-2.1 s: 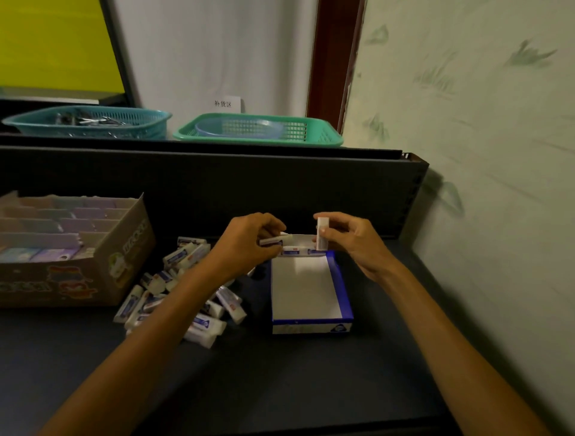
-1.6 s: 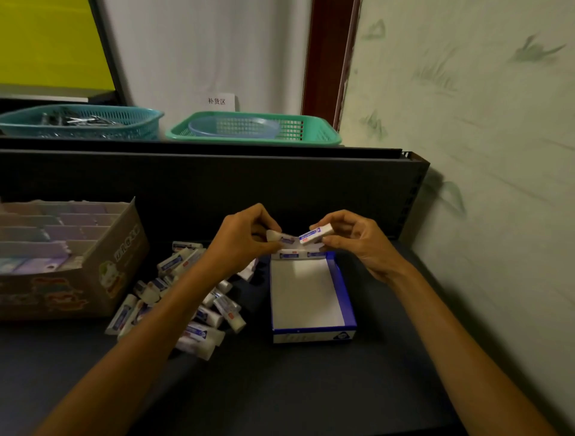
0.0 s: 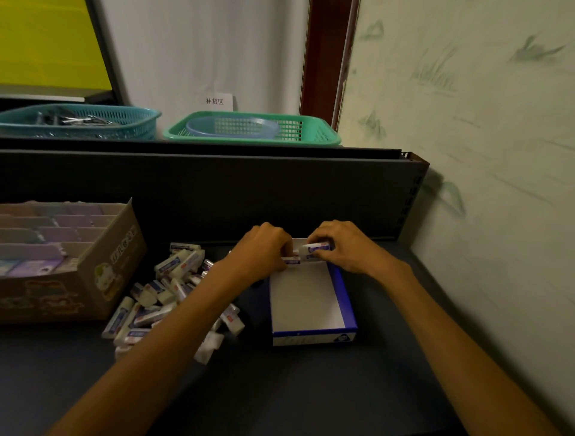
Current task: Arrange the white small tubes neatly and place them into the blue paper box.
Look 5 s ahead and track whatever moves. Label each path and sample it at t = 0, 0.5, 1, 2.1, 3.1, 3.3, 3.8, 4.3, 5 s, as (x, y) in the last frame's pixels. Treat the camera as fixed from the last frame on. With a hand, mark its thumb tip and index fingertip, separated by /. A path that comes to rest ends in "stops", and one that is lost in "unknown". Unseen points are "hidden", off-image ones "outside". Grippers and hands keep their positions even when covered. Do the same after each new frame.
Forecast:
small white tube with blue label: (317, 247) (314, 257) stops
left hand: (289, 260)/(292, 250) (291, 256)/(291, 249) (290, 253)/(290, 249) (291, 253)/(291, 247) (284, 257)/(288, 233) (282, 258)/(286, 231) (271, 247)/(270, 214) (190, 280)/(192, 247) (206, 283)/(218, 271)
right hand: (314, 250)/(306, 238) (313, 259)/(306, 249) (310, 258)/(304, 250) (312, 257)/(305, 250) (309, 259)/(302, 236) (308, 259)/(303, 239) (301, 250)/(299, 221) (235, 271)/(233, 244) (239, 278)/(236, 252)

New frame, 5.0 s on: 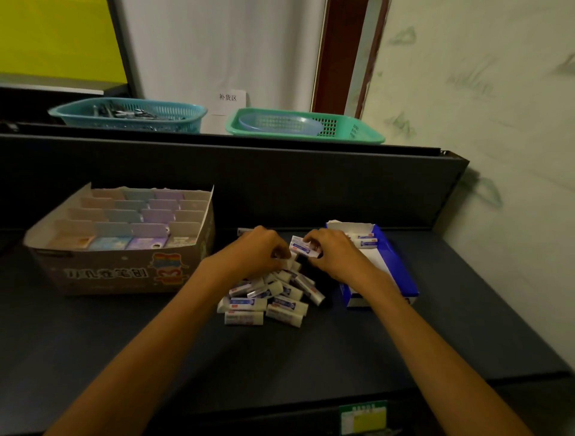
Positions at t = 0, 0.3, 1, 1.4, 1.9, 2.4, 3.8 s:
small white tube with blue label: (277, 254) (276, 246) (299, 236) (335, 230) (347, 234) (348, 244) (347, 247)
small white tube with blue label: (305, 244) (314, 239) (350, 235) (373, 228) (374, 229) (365, 237) (368, 246)
left hand: (284, 261)/(291, 252) (282, 250)/(286, 238) (299, 243)/(302, 227) (332, 235)/(339, 218) (347, 239)/(351, 225) (354, 241)/(351, 236) (347, 242)/(345, 233)
right hand: (309, 258)/(303, 236) (314, 250)/(310, 231) (351, 240)/(354, 223) (378, 227)/(373, 205) (375, 231)/(366, 220) (368, 235)/(358, 227) (365, 245)/(358, 240)

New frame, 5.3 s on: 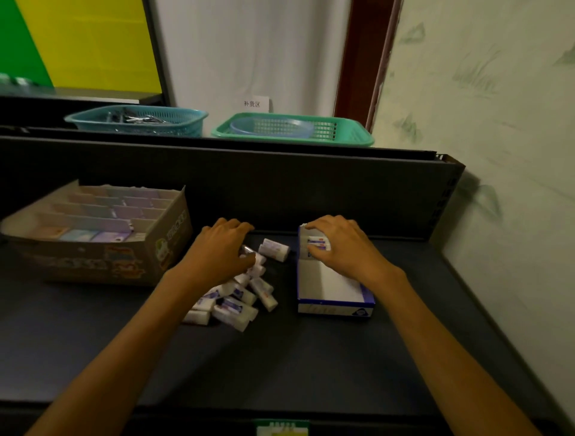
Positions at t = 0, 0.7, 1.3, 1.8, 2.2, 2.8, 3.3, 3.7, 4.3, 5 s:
small white tube with blue label: hidden (208, 272) (210, 266) (241, 258) (288, 243) (322, 241) (317, 254) (317, 257) stops
small white tube with blue label: hidden (251, 281) (264, 280) (291, 263) (337, 242) (353, 238) (346, 250) (344, 258) stops
left hand: (259, 251)/(256, 217) (208, 278)/(226, 256) (208, 268)/(220, 251) (245, 264)/(256, 243) (293, 250)/(300, 230) (324, 251)/(324, 231) (322, 258)/(320, 244) (322, 259)/(321, 246) (320, 255)/(322, 245) (320, 255)/(322, 245)
right hand: (306, 244)/(303, 219) (242, 287)/(249, 261) (258, 289)/(255, 258) (290, 271)/(283, 249) (337, 249)/(342, 234) (354, 244)/(353, 231) (347, 254)/(341, 243) (341, 261)/(339, 252) stops

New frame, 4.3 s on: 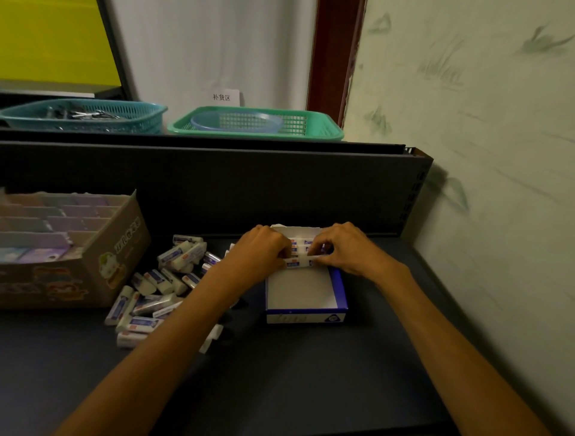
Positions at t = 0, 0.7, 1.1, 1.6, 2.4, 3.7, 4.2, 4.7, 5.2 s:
small white tube with blue label: hidden hidden hidden hidden (182, 256) (211, 250) (272, 241) (289, 256) (290, 269)
small white tube with blue label: hidden hidden hidden hidden (202, 263) (254, 251) (312, 240) (311, 247) (314, 265)
left hand: (289, 259)/(292, 247) (290, 259)/(292, 248) (289, 260)/(290, 249) (208, 258)/(207, 227) (184, 260)/(188, 242) (214, 262)/(221, 241) (271, 249)/(276, 228) (293, 266)/(294, 249) (293, 269)/(294, 252)
right hand: (313, 262)/(309, 253) (313, 262)/(306, 255) (313, 263)/(306, 255) (256, 250)/(252, 222) (210, 272)/(216, 263) (263, 254)/(264, 241) (312, 238)/(319, 218) (311, 256)/(305, 240) (311, 269)/(304, 255)

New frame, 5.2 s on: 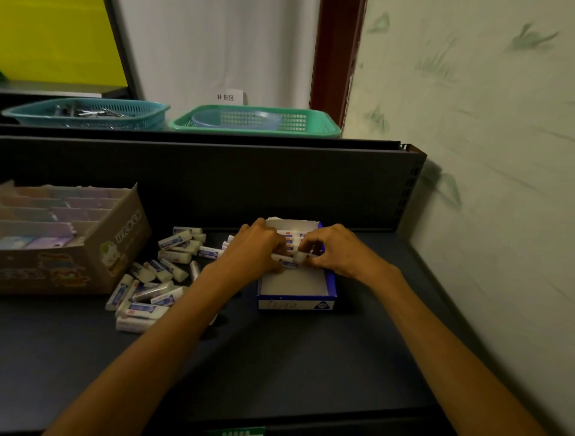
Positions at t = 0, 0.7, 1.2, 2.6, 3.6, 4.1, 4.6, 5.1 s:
small white tube with blue label: hidden hidden hidden (183, 236) (231, 239) (268, 237) (279, 239) (280, 239)
small white tube with blue label: (211, 253) (211, 253) (211, 253) (211, 253) (273, 239) (306, 239) (318, 236) (318, 229)
left hand: (287, 261)/(288, 245) (285, 259)/(288, 248) (286, 258)/(289, 247) (173, 246)/(187, 218) (231, 246)/(240, 222) (274, 247)/(272, 229) (284, 246)/(288, 228) (283, 247)/(288, 229)
right hand: (304, 261)/(297, 248) (310, 260)/(301, 250) (310, 260)/(300, 251) (211, 256)/(206, 242) (272, 247)/(267, 229) (307, 248)/(301, 230) (316, 246)/(314, 227) (318, 235)/(321, 211)

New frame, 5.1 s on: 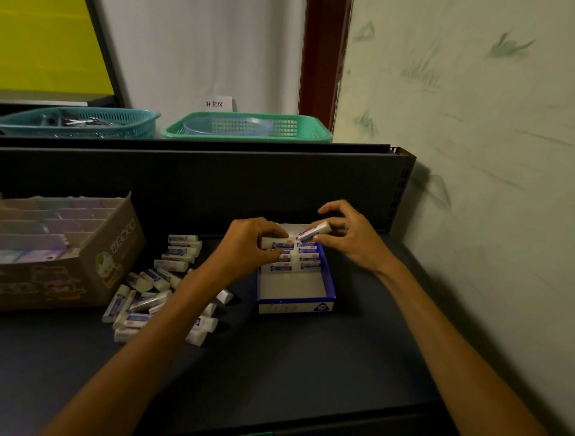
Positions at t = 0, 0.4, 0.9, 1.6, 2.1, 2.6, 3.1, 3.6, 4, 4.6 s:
small white tube with blue label: (278, 244) (277, 246) (278, 251) (279, 271) (280, 274) (281, 273) (283, 274) (282, 274) (282, 275) hidden
small white tube with blue label: (314, 232) (310, 229) (313, 238) (303, 267) (306, 268) (305, 272) (307, 272) (306, 272) (306, 272) hidden
left hand: (281, 251)/(286, 233) (281, 252)/(285, 236) (281, 256)/(286, 239) (283, 272)/(287, 258) (281, 275)/(283, 260) (282, 275)/(283, 260) (284, 270)/(287, 258) (284, 270)/(287, 259) (282, 269)/(285, 253) (181, 263)/(187, 237)
right hand: (315, 238)/(317, 214) (315, 231)/(310, 213) (312, 239)/(308, 222) (303, 266)/(295, 256) (303, 267)/(296, 254) (304, 270)/(295, 260) (308, 269)/(299, 260) (307, 268)/(299, 261) (306, 268)/(298, 261) (225, 257)/(224, 239)

